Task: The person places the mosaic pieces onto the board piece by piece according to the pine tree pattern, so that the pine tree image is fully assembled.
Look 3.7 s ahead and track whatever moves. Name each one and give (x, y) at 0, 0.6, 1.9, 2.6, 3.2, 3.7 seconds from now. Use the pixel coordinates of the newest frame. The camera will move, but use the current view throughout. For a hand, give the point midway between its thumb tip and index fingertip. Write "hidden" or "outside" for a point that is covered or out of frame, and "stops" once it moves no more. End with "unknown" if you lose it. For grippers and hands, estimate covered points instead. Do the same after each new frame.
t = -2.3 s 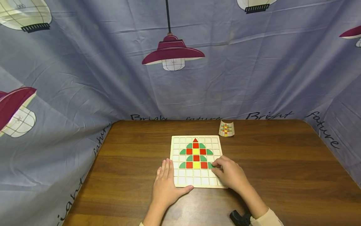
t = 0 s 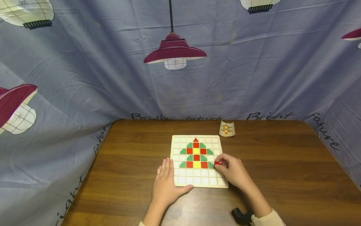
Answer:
red square mosaic tile: (218, 163) (198, 171) stops
yellow square mosaic tile: (230, 168) (230, 168) (230, 168) (229, 167) (221, 166) hidden
right hand: (219, 166) (199, 173) (207, 169) (233, 169) (225, 166) unknown

